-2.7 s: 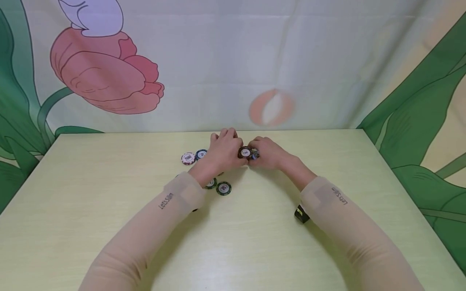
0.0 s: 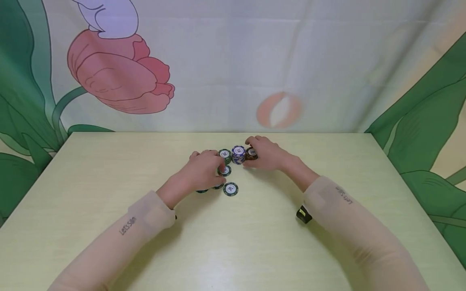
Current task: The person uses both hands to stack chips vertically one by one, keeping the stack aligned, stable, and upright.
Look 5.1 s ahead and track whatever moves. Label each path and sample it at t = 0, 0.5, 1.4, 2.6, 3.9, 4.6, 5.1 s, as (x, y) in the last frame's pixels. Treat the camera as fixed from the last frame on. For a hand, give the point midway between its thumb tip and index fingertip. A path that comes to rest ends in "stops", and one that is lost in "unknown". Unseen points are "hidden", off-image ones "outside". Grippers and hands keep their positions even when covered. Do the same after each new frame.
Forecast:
green poker chip: (231, 189) (231, 189) (231, 190) (219, 171) (223, 153) stops
left hand: (220, 174) (226, 184) (224, 187) (215, 170) (219, 152) (219, 155) (214, 163)
right hand: (239, 153) (229, 152) (226, 154) (226, 158) stops

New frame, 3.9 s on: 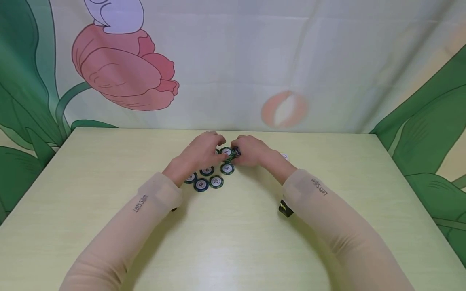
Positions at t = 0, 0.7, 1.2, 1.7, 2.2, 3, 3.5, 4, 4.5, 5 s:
green poker chip: (227, 168) (227, 168) (227, 168) (222, 171) (225, 172) (224, 163) (226, 154) (227, 152) stops
left hand: (222, 150) (222, 153) (217, 162) (215, 165) (218, 172) (217, 166) (219, 157) (222, 153) stops

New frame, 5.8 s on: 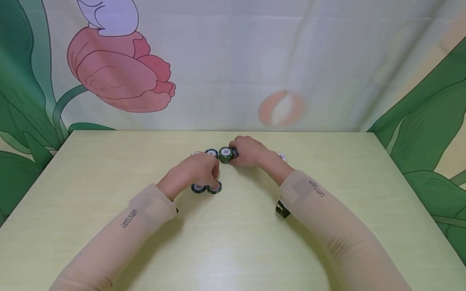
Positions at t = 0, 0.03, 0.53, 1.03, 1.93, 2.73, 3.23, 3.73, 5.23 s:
green poker chip: (215, 188) (215, 188) (218, 181) (219, 177) (218, 167) (222, 154) (223, 151) (225, 152) (221, 152)
left hand: (213, 179) (213, 180) (215, 177) (215, 174) (214, 166) (217, 155) (220, 152) (218, 153) (208, 162)

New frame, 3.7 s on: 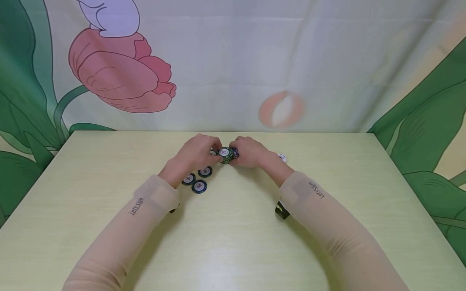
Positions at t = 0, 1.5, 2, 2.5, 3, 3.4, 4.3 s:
blue poker chip: (205, 171) (205, 171) (207, 172) (208, 171) (208, 167) (210, 156) (211, 154)
left hand: (218, 153) (208, 162) (203, 168) (204, 170) (204, 168) (205, 160) (206, 156)
right hand: (227, 157) (224, 157) (216, 156) stops

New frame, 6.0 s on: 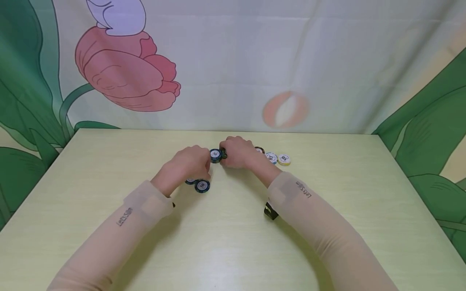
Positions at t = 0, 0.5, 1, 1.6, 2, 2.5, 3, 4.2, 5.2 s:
blue poker chip: (202, 186) (203, 186) (211, 175) (213, 171) (213, 171) (212, 164) (212, 154) stops
left hand: (205, 172) (202, 179) (209, 172) (210, 170) (208, 170) (208, 165) (209, 157) (211, 155) (197, 168)

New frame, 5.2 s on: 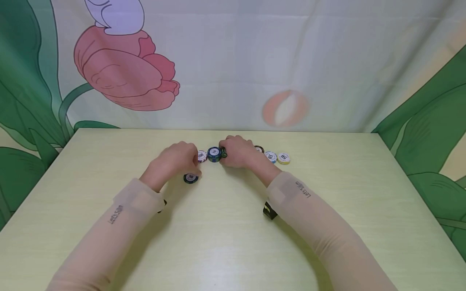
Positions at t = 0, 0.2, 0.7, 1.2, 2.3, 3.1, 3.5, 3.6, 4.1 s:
blue poker chip: (191, 178) (191, 177) (197, 178) (201, 175) (208, 162) (212, 153) stops
left hand: (197, 167) (193, 173) (196, 174) (198, 174) (204, 163) (209, 154) stops

